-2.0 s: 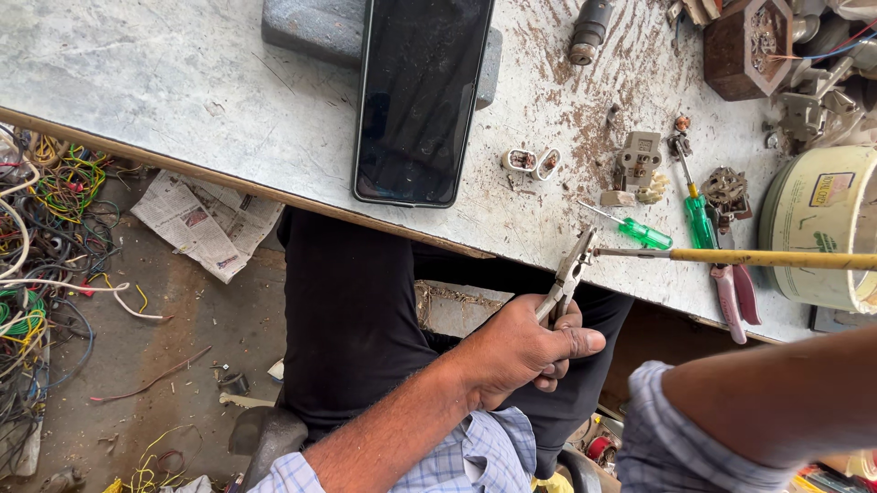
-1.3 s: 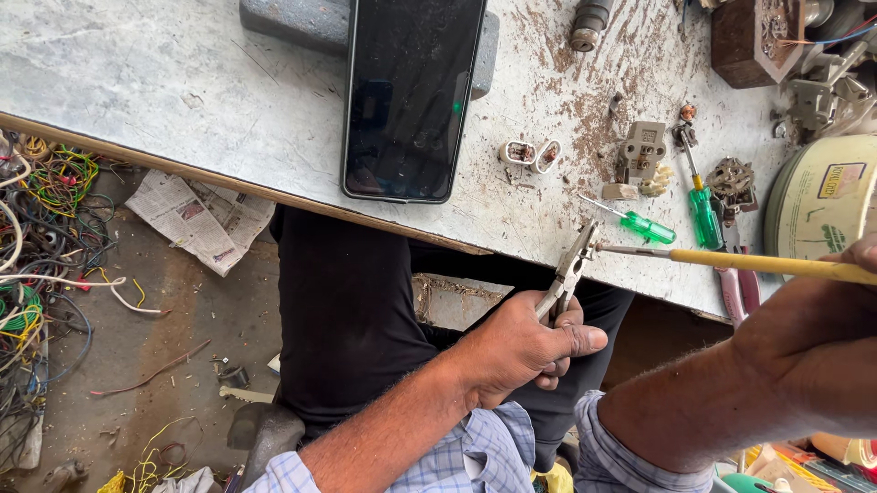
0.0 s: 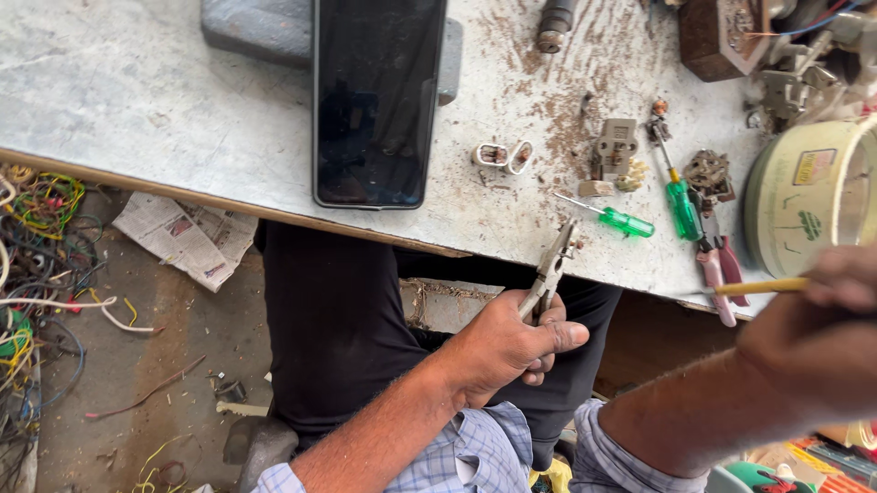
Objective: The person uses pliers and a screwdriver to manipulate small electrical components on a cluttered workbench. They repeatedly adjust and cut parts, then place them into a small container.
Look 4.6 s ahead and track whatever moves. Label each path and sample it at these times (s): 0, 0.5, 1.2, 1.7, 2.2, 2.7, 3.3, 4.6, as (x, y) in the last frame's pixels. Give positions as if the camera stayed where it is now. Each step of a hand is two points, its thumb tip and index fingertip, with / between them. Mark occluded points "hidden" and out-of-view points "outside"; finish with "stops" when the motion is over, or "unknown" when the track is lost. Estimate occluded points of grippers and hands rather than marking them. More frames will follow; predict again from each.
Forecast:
metal long-nose pliers: (548, 274) (548, 276) (549, 278) (545, 273) (546, 272) (567, 266) (572, 273) (554, 255)
long screwdriver with green handle and yellow shaft: (728, 199) (669, 160) stops
small bent metal terminal strip: (570, 244) (567, 247) (572, 247) (569, 236) (569, 235) (596, 207) (642, 209) (619, 323)
left hand: (584, 331)/(540, 328) (588, 331)/(543, 331) (589, 332)/(553, 329) (588, 325)/(553, 331) (574, 322)/(556, 325) (563, 344)/(589, 311) (553, 342)/(582, 304) (594, 321)/(578, 309)

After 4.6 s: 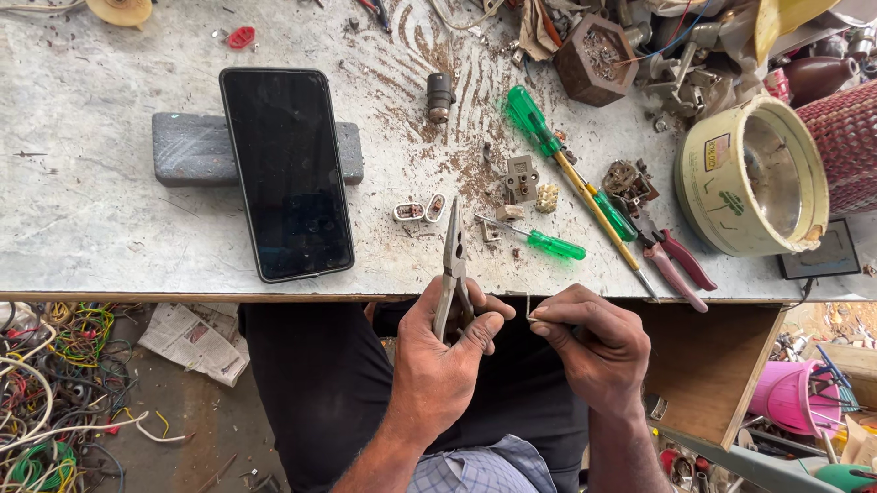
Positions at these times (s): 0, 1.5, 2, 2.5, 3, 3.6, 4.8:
metal long-nose pliers: (454, 270) (534, 340) hidden hidden hidden hidden hidden
small bent metal terminal strip: (530, 312) (706, 341) (798, 291) hidden hidden (723, 241) (602, 151)
left hand: (499, 315)/(484, 308) (527, 358)/(526, 338) (485, 341)/(485, 308) (490, 333)/(490, 302) (493, 331)/(493, 301) (495, 318)/(497, 289) (495, 324)/(489, 299)
right hand: (531, 325)/(537, 313) (714, 345)/(709, 338) (819, 289)/(824, 288) (823, 278)/(812, 284) (821, 273)/(823, 287) (705, 190)/(717, 194) (582, 190)/(581, 177)

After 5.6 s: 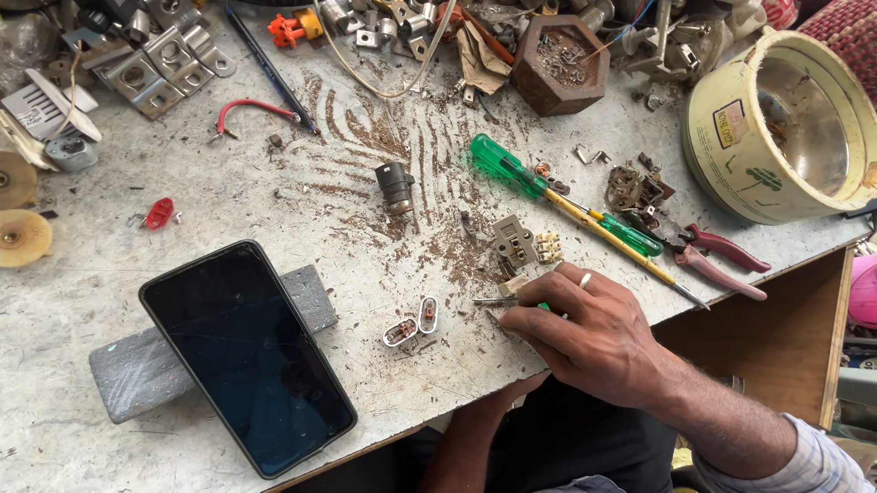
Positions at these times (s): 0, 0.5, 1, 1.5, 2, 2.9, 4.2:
metal long-nose pliers: hidden hidden (614, 380) (620, 372) (625, 368) (638, 377) (617, 372)
small metal terminal bracket with screw: (496, 314) (640, 356) (667, 356) (667, 355) (672, 350) (685, 354) (665, 358)
left hand: (553, 342)/(540, 318) (578, 359)/(573, 326) (623, 396)/(606, 379) (621, 391)/(597, 389) (626, 384)/(606, 391) (645, 394)/(633, 397) (617, 388)/(594, 361)
right hand: (518, 333)/(510, 319) (639, 352)/(651, 343) (669, 365)/(688, 353) (684, 362)/(690, 355) (699, 358)/(693, 346) (687, 352)/(711, 342) (672, 357)/(677, 339)

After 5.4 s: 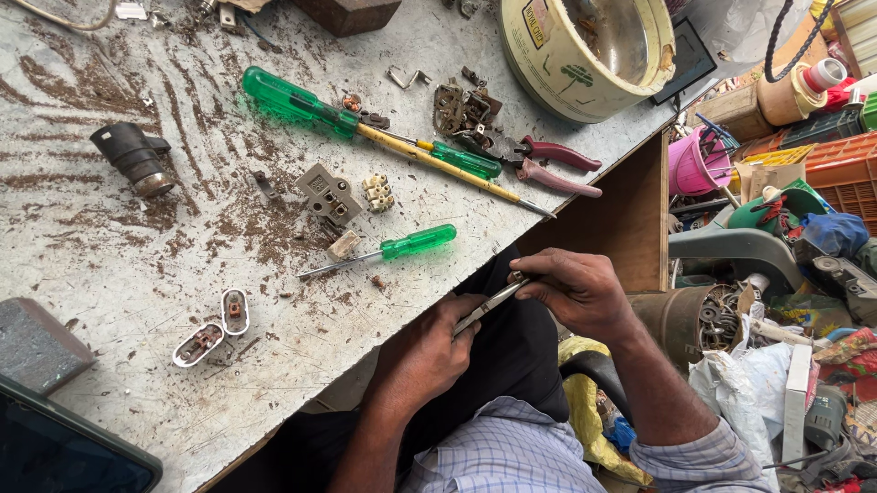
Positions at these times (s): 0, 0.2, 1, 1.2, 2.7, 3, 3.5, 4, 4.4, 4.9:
metal long-nose pliers: (486, 305) (489, 305) (490, 301) (491, 301) (498, 299) (495, 293) (522, 350) (499, 313) (489, 312) (485, 311)
pink-handled combination pliers: (532, 160) (532, 160) (532, 160) (532, 160) (532, 160) (532, 160) (532, 160) (532, 160) (528, 162) (582, 163)
small metal terminal bracket with screw: (519, 278) (519, 279) (518, 278) (518, 278) (519, 270) (521, 270) (556, 335) (528, 284) (513, 283) (508, 284)
left hand: (477, 328)/(477, 303) (479, 328)/(477, 300) (494, 345)/(479, 305) (500, 342)/(478, 319) (524, 347)/(515, 334) (503, 321)/(485, 315) (536, 400)/(527, 387) (529, 360)/(512, 360) (526, 356)/(504, 356) (523, 353)/(494, 359)
right hand: (519, 292)/(515, 265) (518, 294)/(513, 265) (516, 297)/(511, 267) (516, 297)/(508, 265) (491, 306)/(507, 298) (494, 305)/(495, 284) (540, 364)/(522, 339) (549, 210)/(547, 165) (541, 184)/(539, 140) (588, 185)/(577, 171)

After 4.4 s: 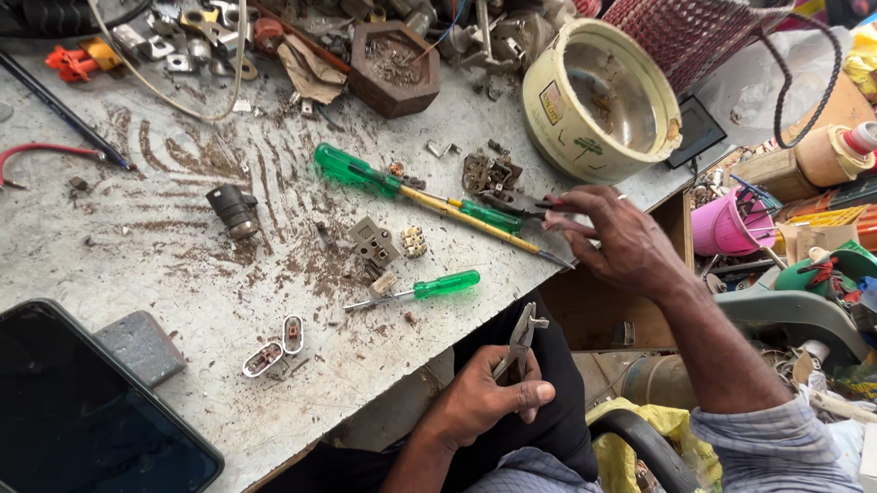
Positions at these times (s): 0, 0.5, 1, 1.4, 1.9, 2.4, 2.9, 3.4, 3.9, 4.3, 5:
metal long-nose pliers: (518, 348) (514, 348) (512, 353) (509, 360) (514, 351) (510, 333) (516, 319) (511, 332) (518, 338) (516, 339) (508, 340)
pink-handled combination pliers: (551, 215) (601, 216) (609, 348) (609, 371) (603, 352) (597, 348) (591, 348) (593, 358) (590, 370) (590, 371) (595, 347)
small metal terminal bracket with screw: (540, 322) (535, 323) (534, 331) (523, 344) (529, 332) (518, 303) (528, 300) (538, 313) (542, 327) (535, 330) (529, 326)
left hand: (552, 391)/(532, 391) (549, 388)/(522, 393) (549, 396)/(520, 396) (541, 413)/(509, 413) (552, 401)/(520, 405) (531, 364)/(521, 361) (528, 332)/(521, 318) (533, 355)/(508, 342) (527, 347)/(504, 357) (507, 348)/(499, 356) (493, 357)/(491, 338)
right hand: (564, 234)/(561, 196) (608, 235)/(598, 223) (614, 380)/(599, 370) (630, 400)/(602, 382) (619, 382)/(600, 376) (607, 379)/(595, 373) (601, 384)/(590, 377) (612, 397)/(593, 385) (597, 419)/(597, 415) (585, 402)/(596, 400) (611, 365)/(616, 331)

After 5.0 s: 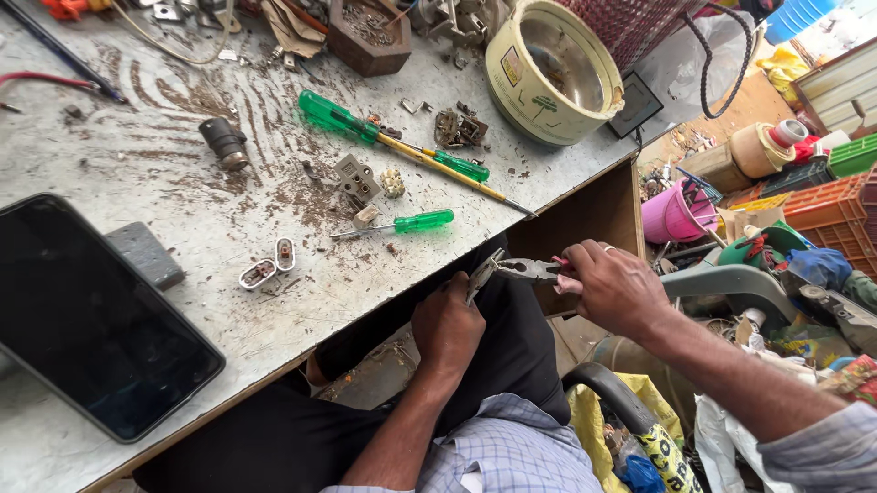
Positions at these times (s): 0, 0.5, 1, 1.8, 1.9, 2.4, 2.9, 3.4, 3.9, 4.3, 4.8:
metal long-nose pliers: (478, 278) (483, 280) (481, 279) (501, 281) (501, 279) (502, 280) (500, 279) (498, 276) (488, 277) (496, 275) (504, 284)
pink-handled combination pliers: (554, 273) (561, 270) (556, 272) (582, 282) (585, 282) (586, 280) (581, 266) (578, 269) (559, 254) (572, 260) (591, 294)
small metal terminal bracket with screw: (496, 263) (502, 265) (496, 262) (525, 267) (526, 267) (526, 264) (520, 257) (517, 255) (497, 253) (512, 252) (534, 270)
left hand: (465, 294)/(463, 278) (471, 295)/(467, 295) (471, 298)/(467, 292) (489, 289)/(482, 293) (487, 289)/(481, 292) (494, 296)/(486, 296) (505, 304)/(490, 306) (502, 296)/(488, 302) stops
right hand: (568, 290)/(571, 260) (577, 287)/(580, 255) (550, 278)/(578, 254) (595, 294)/(585, 259) (599, 296)/(588, 260) (614, 293)/(596, 251) (608, 279)/(600, 238) (593, 286)/(597, 241) (571, 246)/(583, 229) (589, 274)/(586, 220) (596, 320)/(568, 284)

